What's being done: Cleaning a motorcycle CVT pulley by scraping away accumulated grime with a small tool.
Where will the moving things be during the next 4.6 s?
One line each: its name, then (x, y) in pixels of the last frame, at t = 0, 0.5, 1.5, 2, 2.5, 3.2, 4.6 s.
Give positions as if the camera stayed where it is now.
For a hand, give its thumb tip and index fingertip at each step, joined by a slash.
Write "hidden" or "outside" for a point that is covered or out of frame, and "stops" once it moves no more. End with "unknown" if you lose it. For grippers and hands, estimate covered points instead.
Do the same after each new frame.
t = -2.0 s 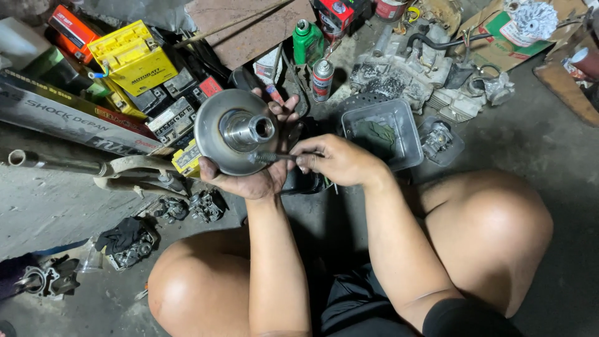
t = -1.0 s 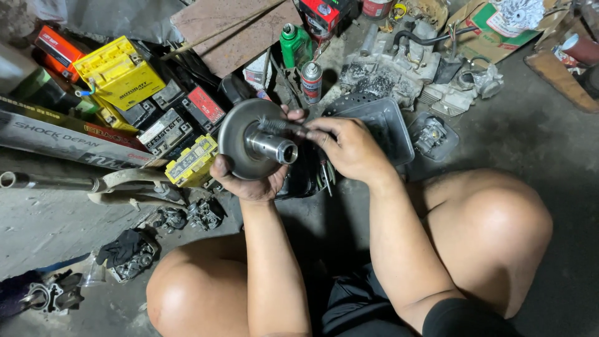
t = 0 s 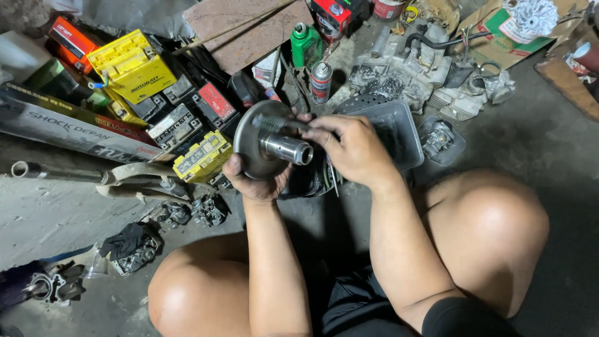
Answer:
steel CVT pulley with hollow shaft: (267, 142) (277, 145) (255, 142) (238, 136) (256, 125) (252, 124) (236, 130)
small dark cleaning brush: (296, 125) (286, 133) (286, 123) (297, 108) (295, 130) (296, 139) (288, 139)
left hand: (228, 158)/(282, 103) (251, 159)/(280, 131) (217, 165)/(258, 103) (214, 162)/(241, 99) (258, 141)/(243, 99) (235, 118)/(254, 107) (203, 134)/(229, 114)
right hand: (311, 130)/(305, 133) (307, 131)/(303, 135) (312, 137)/(302, 149) (318, 124)/(312, 133) (313, 144)/(307, 146) (312, 148)/(309, 152) (302, 145)/(300, 146)

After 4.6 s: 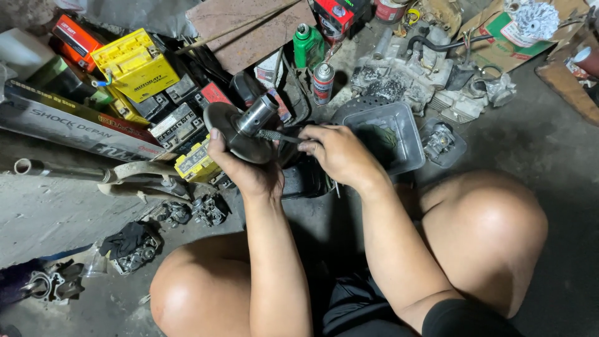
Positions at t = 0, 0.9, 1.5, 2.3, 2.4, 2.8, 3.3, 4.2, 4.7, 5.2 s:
steel CVT pulley with hollow shaft: (240, 129) (238, 130) (237, 130) (258, 129) (258, 128) (259, 131) (259, 136) (263, 151) (253, 149) (239, 143)
small dark cleaning brush: (291, 139) (303, 124) (312, 130) (337, 123) (338, 121) (344, 115) (328, 122) (315, 129) (300, 136) (292, 130)
left hand: (207, 133)/(233, 114) (246, 140)/(231, 104) (209, 142)/(224, 113) (247, 149)/(256, 97) (248, 150)/(251, 110) (246, 151)/(253, 102) (239, 164)/(260, 104) (238, 184)/(287, 112) (214, 173)/(250, 124) (195, 163)/(267, 104)
right hand: (305, 146)/(303, 147) (318, 136)/(314, 141) (330, 138)/(324, 137) (353, 127)/(350, 124) (352, 127)/(350, 125) (365, 118)/(357, 119) (346, 120)/(337, 119) (331, 130)/(324, 127) (318, 137)/(314, 138) (309, 138)/(308, 128)

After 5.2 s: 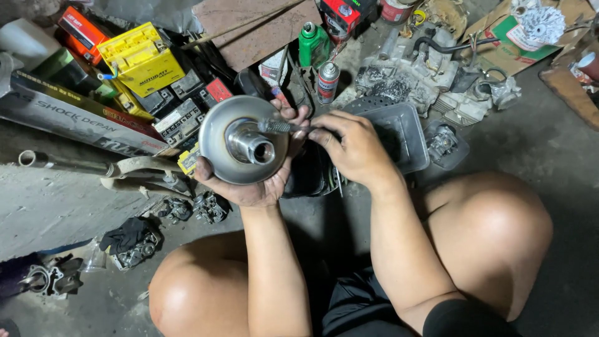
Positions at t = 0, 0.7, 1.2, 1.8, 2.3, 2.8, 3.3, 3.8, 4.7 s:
steel CVT pulley with hollow shaft: (244, 139) (244, 133) (248, 130) (252, 127) (248, 128) (240, 131) (240, 128) (251, 128) (264, 128)
small dark cleaning brush: (297, 127) (296, 145) (301, 132) (292, 148) (297, 151) (308, 136) (320, 166) (314, 157) (299, 135)
left hand: (200, 159)/(273, 101) (204, 150)/(264, 91) (210, 146)/(268, 90) (221, 145)/(262, 91) (211, 145)/(259, 93) (200, 150)/(254, 93) (210, 143)/(226, 107) (227, 140)/(237, 108) (266, 141)/(252, 99)
right hand: (314, 135)/(313, 125) (307, 150)/(306, 143) (318, 141)/(315, 131) (303, 153)/(301, 145) (306, 152)/(306, 150) (319, 140)/(318, 139) (335, 167)/(329, 161) (317, 172)/(319, 162) (308, 141)/(304, 149)

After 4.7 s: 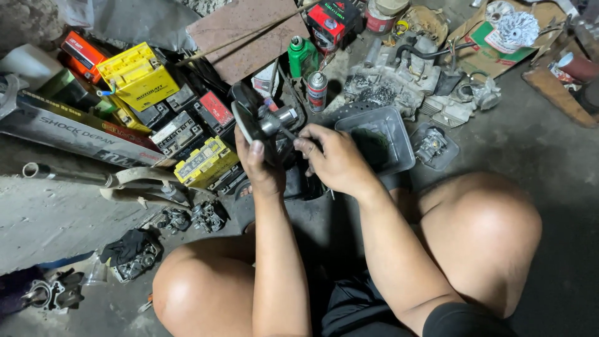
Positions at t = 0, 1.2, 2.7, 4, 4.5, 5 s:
steel CVT pulley with hollow shaft: (259, 131) (256, 138) (243, 138) (277, 136) (287, 133) (263, 131)
small dark cleaning brush: (293, 138) (297, 134) (303, 139) (327, 126) (347, 108) (324, 114)
left hand: (261, 143)/(247, 104) (287, 162)/(233, 113) (252, 164)/(231, 112) (241, 123)/(285, 121) (306, 157)/(272, 100) (292, 155)/(239, 104)
right hand: (302, 143)/(298, 150) (312, 143)/(306, 160) (319, 146)/(313, 161) (292, 147)/(304, 134) (325, 117)/(319, 132) (336, 121)/(320, 143)

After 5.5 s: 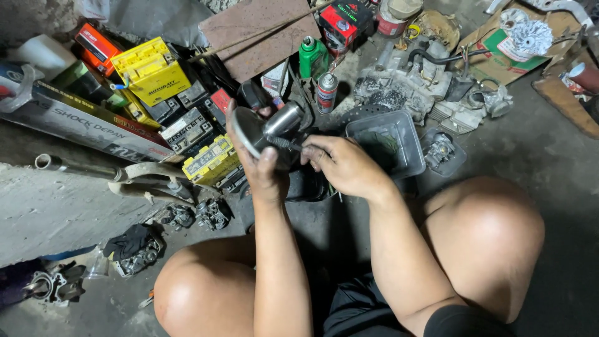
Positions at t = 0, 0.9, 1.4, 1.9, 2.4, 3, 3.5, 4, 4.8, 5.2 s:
steel CVT pulley with hollow shaft: (264, 134) (262, 133) (266, 133) (266, 131) (257, 135) (254, 136) (245, 138) (245, 134) (281, 140) (288, 138)
small dark cleaning brush: (299, 148) (309, 134) (303, 140) (300, 150) (305, 141) (300, 160) (305, 156) (309, 152) (308, 139) (324, 132)
left hand: (285, 150)/(233, 102) (265, 138)/(228, 98) (274, 138)/(239, 92) (272, 136)/(236, 93) (223, 133)/(245, 99) (214, 138)/(233, 102) (222, 141)/(237, 108) (268, 145)/(215, 102) (316, 159)/(258, 103) (321, 162)/(265, 100)
right hand: (307, 147)/(309, 167) (318, 134)/(310, 140) (313, 142)/(306, 154) (309, 152)/(304, 168) (313, 143)/(307, 150) (309, 161)/(310, 177) (321, 178)/(323, 176) (323, 155)/(324, 165) (323, 146)/(315, 152) (335, 133)/(325, 144)

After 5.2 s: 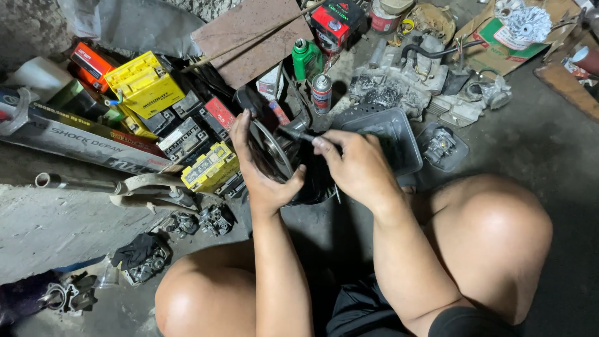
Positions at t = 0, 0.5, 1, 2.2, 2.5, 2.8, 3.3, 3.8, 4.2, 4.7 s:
steel CVT pulley with hollow shaft: (273, 148) (274, 149) (236, 153) (280, 126) (263, 132) (265, 142) (274, 160) (274, 163) (259, 152) (271, 157)
small dark cleaning brush: (310, 139) (304, 145) (286, 158) (318, 137) (317, 133) (307, 143) (315, 139) (312, 144) (307, 162) (315, 128)
left hand: (308, 169)/(247, 113) (311, 168)/(255, 111) (217, 177)/(227, 121) (272, 147)/(264, 127) (249, 148)/(253, 127) (250, 141)/(255, 136) (241, 164)/(249, 156) (246, 164)/(252, 155) (240, 160)/(236, 138) (247, 168)/(240, 143)
right hand: (320, 139)/(312, 151) (323, 150)/(315, 157) (295, 159)/(291, 167) (290, 159)/(294, 131) (283, 159)/(288, 134) (321, 144)/(309, 145) (324, 139)/(320, 143) (319, 144)/(313, 146) (312, 160)/(322, 180) (324, 131)/(318, 138)

